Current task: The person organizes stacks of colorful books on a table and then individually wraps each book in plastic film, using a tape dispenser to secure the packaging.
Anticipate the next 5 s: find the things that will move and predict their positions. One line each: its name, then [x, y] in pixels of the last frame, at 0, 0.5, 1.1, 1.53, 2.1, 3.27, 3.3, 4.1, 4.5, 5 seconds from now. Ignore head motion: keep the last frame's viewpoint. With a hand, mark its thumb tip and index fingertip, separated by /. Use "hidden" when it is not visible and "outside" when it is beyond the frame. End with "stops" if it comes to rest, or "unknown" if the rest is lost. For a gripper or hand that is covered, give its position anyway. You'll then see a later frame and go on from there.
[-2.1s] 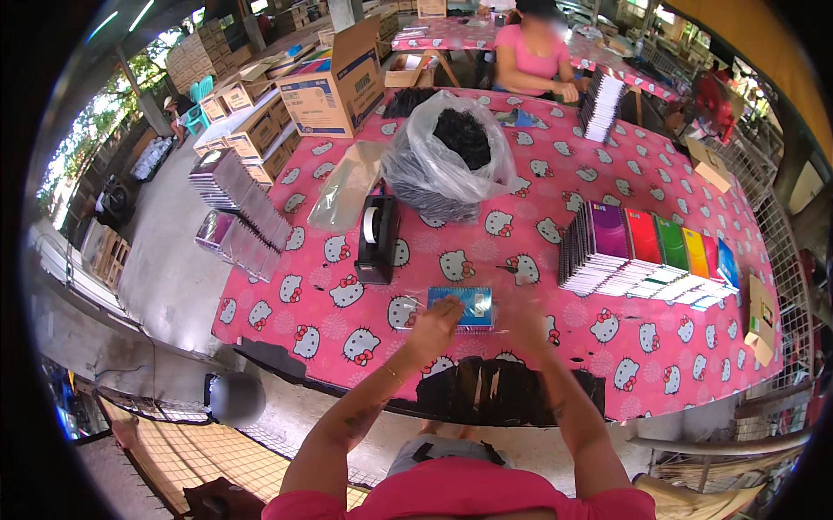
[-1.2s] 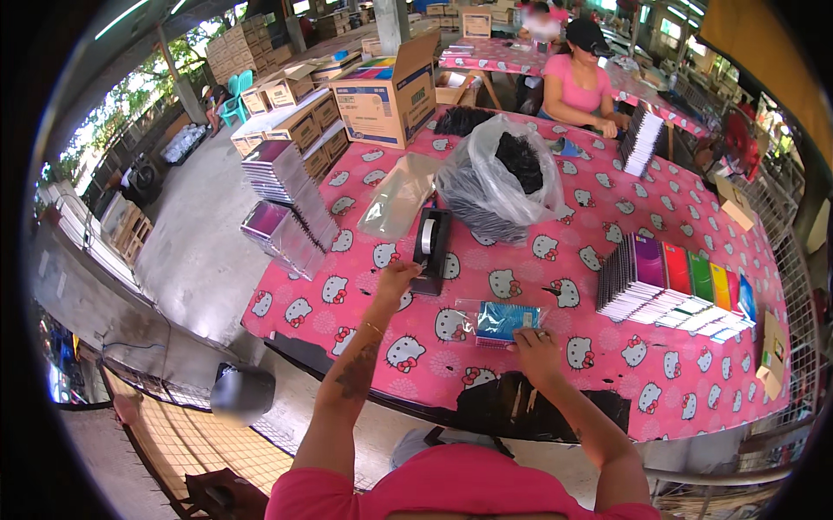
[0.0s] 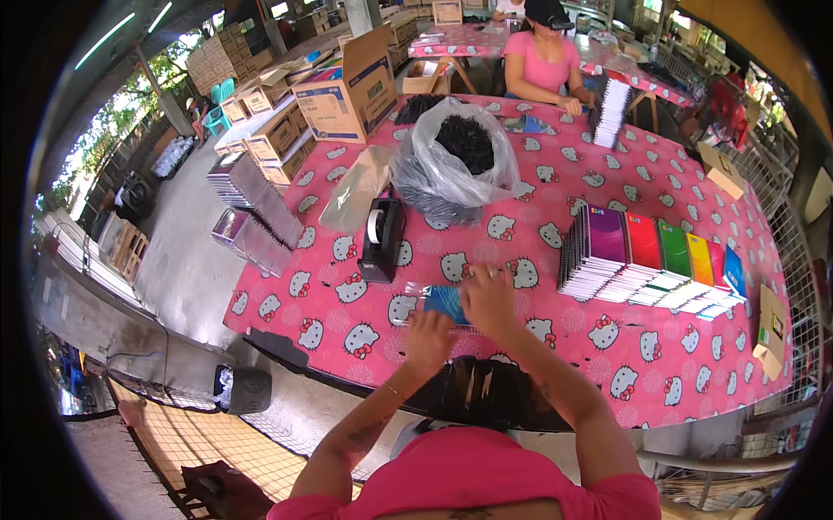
plastic-wrapped notebook bundle: [454, 305] [463, 312] [457, 306] [461, 307] [463, 311] [462, 309] [465, 309] [473, 305] [457, 308] [463, 308]
left hand: [461, 337]/[451, 323] [433, 305]/[437, 287] [376, 254]/[377, 255] [395, 287]/[397, 279] [437, 300]/[444, 294] [452, 304]/[459, 285] [452, 307]/[460, 286] [467, 292]/[465, 276] [374, 257]/[367, 253] [367, 266]/[364, 268]
right hand: [458, 292]/[467, 277] [480, 258]/[490, 283] [439, 325]/[444, 307] [439, 323]/[447, 306] [484, 319]/[504, 287] [469, 308]/[466, 283] [471, 311]/[468, 286] [471, 303]/[471, 280] [464, 296]/[465, 282] [471, 293]/[472, 281]

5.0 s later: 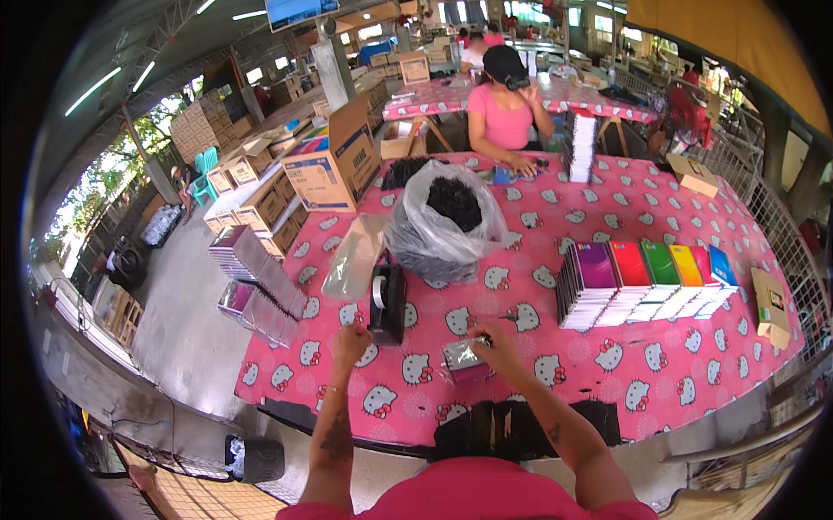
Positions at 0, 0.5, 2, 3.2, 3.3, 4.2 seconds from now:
left hand: [368, 334]/[365, 336] [366, 339]/[363, 341] [457, 380]/[437, 352] [424, 352]/[431, 341] [451, 353]/[459, 341] [446, 352]/[454, 345]
right hand: [472, 345]/[471, 334] [470, 346]/[470, 331] [486, 366]/[488, 341] [457, 372]/[462, 354] [454, 371]/[459, 354] [449, 372]/[453, 355]

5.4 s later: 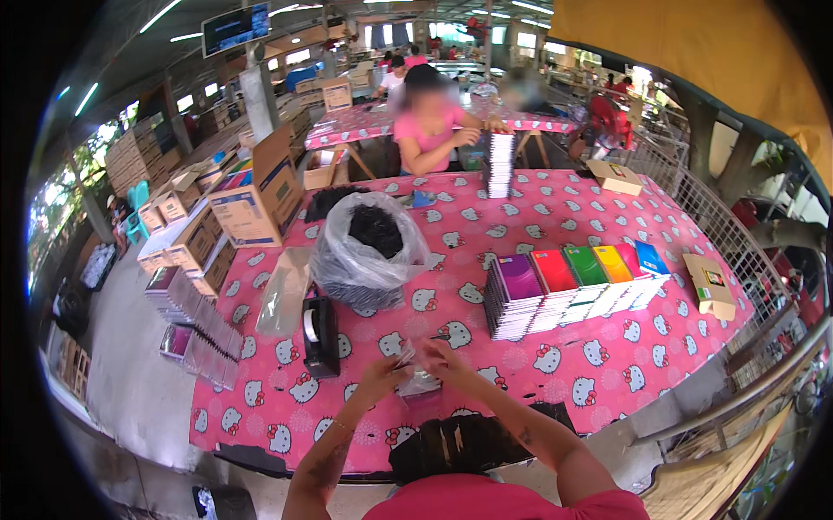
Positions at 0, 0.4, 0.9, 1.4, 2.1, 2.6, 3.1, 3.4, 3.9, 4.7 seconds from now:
plastic-wrapped notebook bundle: [418, 382] [422, 384] [425, 389] [426, 382] [426, 382] [421, 380] [389, 382] [164, 326] [170, 327] [170, 327]
clear plastic sheet: hidden hidden hidden hidden hidden hidden hidden [276, 294] [287, 288] [420, 368]
left hand: [409, 372]/[409, 360] [415, 390]/[416, 359] [418, 377]/[416, 372] [415, 369]/[411, 357] [307, 369]/[305, 372] [416, 368]/[419, 362] [378, 399]/[356, 368] [159, 327]/[160, 346] [271, 306]/[263, 304] [393, 387]/[375, 367]
right hand: [425, 369]/[422, 353] [428, 385]/[422, 351] [435, 387]/[429, 379] [434, 376]/[429, 356] [432, 373]/[430, 355] [427, 376]/[427, 348] [446, 377]/[434, 364] [421, 405]/[422, 386] [420, 412]/[422, 395] [434, 377]/[428, 373]

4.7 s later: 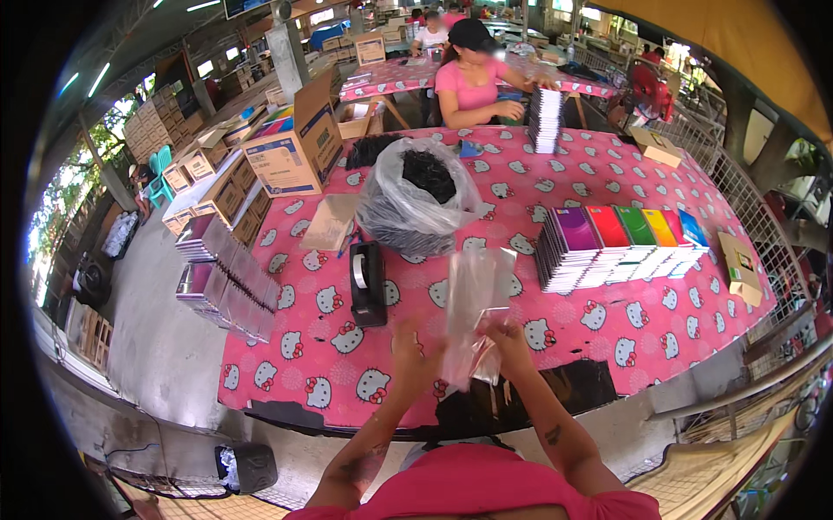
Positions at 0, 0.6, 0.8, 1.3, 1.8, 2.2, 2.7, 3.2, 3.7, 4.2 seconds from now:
clear plastic sheet: [474, 316] [502, 350] [483, 362] [470, 360] [466, 354] [450, 341] [468, 341] [480, 334] stops
blue spiral notebook: [692, 229] [692, 229] [692, 229] [692, 229] [692, 229] [692, 229] [692, 229] [694, 230] [644, 331] [630, 350]
yellow spiral notebook: [659, 227] [659, 227] [659, 227] [659, 227] [659, 227] [659, 227] [659, 227] [661, 225] [671, 280] hidden
left hand: [445, 336]/[427, 315] [437, 349]/[434, 359] [416, 361]/[414, 370] [410, 376]/[411, 387] [456, 423]/[460, 428] [464, 377]/[454, 346] [484, 342]/[462, 305] [659, 258]/[663, 237] [666, 257]/[665, 250] [639, 315]/[642, 312]
right hand: [485, 327]/[478, 323] [560, 340]/[558, 346] [540, 345]/[543, 356] [523, 324]/[528, 328] [480, 297]/[485, 272] [471, 337]/[497, 311] [592, 315]/[611, 289] [687, 252]/[686, 236] [636, 352]/[643, 332] [637, 336]/[645, 312]

